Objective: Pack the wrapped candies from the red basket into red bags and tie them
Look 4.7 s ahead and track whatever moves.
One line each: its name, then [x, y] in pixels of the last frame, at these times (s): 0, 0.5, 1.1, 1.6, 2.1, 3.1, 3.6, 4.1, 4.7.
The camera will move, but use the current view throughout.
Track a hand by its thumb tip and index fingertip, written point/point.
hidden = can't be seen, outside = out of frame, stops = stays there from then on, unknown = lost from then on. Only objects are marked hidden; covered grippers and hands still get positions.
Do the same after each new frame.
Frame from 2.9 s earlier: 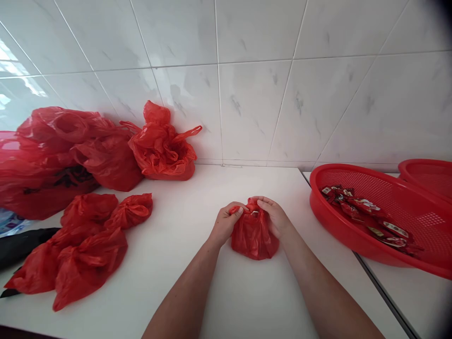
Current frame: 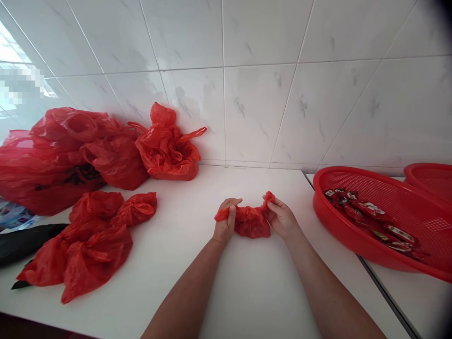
small filled red plastic bag: [251, 222] [250, 219] [247, 221] [251, 223] [250, 225] [255, 230] stops
left hand: [234, 207]/[242, 201] [230, 204]/[234, 203] [246, 216]/[252, 211] [243, 208]/[242, 206] [236, 204]/[238, 204] [249, 216]/[252, 216] [249, 217]/[254, 212] [245, 219]/[245, 222] [248, 218]/[248, 221]
right hand: [268, 202]/[267, 199] [274, 200]/[275, 199] [250, 214]/[244, 209] [254, 207]/[250, 205] [252, 212]/[247, 210] [252, 211]/[254, 215] [252, 214]/[252, 216] [252, 221]/[249, 214] [255, 217]/[250, 214]

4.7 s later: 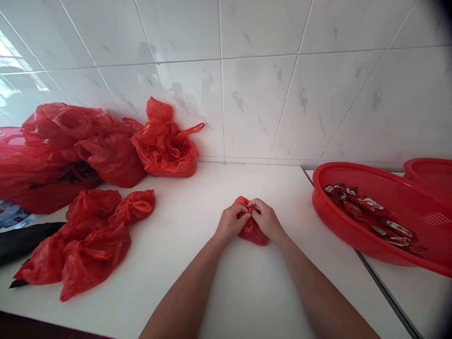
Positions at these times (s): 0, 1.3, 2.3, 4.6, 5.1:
small filled red plastic bag: [252, 229] [253, 224] [161, 222] [155, 220] [155, 220]
left hand: [247, 215]/[247, 218] [246, 211]/[241, 207] [155, 232]/[171, 220] unknown
right hand: [254, 213]/[249, 211] [257, 205]/[260, 206] [261, 201]/[262, 202] [258, 202]/[260, 205] [258, 203]/[259, 205]

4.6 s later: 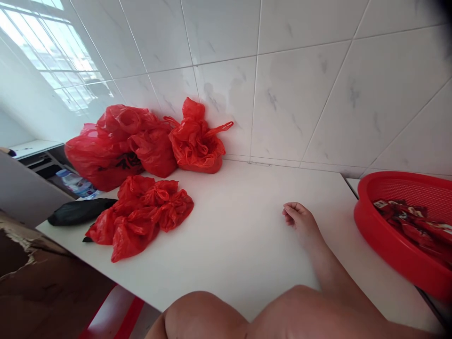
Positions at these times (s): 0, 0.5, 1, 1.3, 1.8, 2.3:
right hand: [285, 207]/[286, 209] [285, 207]/[285, 209] [277, 209]/[275, 212] [277, 208]/[275, 213] [277, 208]/[275, 213] [279, 205]/[279, 204]

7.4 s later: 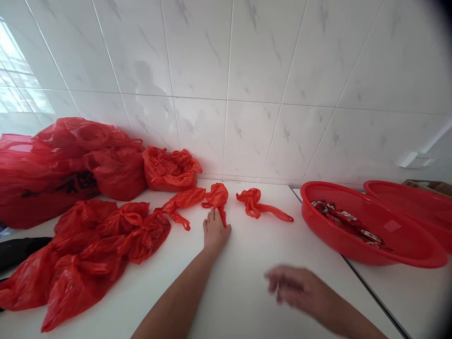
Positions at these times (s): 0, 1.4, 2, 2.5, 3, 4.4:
thin red plastic bag: [257, 204] [240, 202] [247, 201] [245, 201] [256, 194] [255, 209]
crumpled empty red plastic bag: [218, 199] [216, 188] stops
left hand: [226, 225]/[217, 208] [218, 209]/[224, 203] [220, 198]/[220, 198] [225, 200]/[226, 202] [240, 209]/[245, 207] [253, 222]/[252, 219]
right hand: [274, 268]/[267, 263] [260, 209]/[256, 207] [265, 198]/[265, 198] [261, 195]/[259, 198] unknown

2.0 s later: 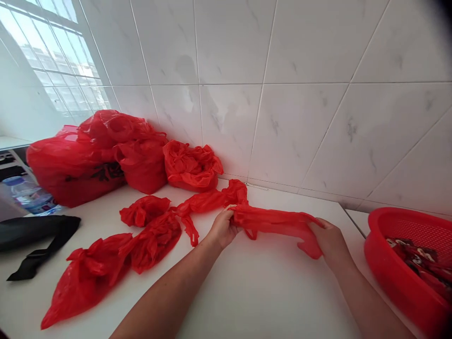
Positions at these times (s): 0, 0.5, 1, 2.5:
thin red plastic bag: [277, 225] [276, 229] [297, 229] [290, 246]
left hand: [239, 212]/[240, 211] [246, 215]/[248, 217] [265, 237]/[273, 237] [284, 264]/[282, 255]

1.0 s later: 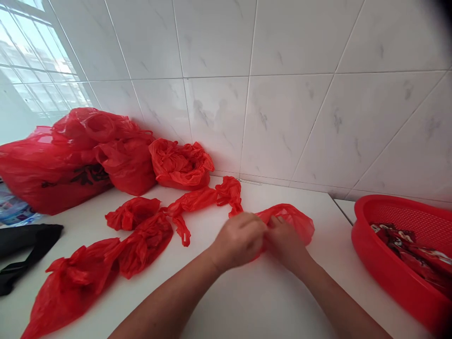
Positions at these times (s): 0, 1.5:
thin red plastic bag: [284, 223] [280, 240]
left hand: [255, 233]/[263, 232] [274, 258]/[273, 249]

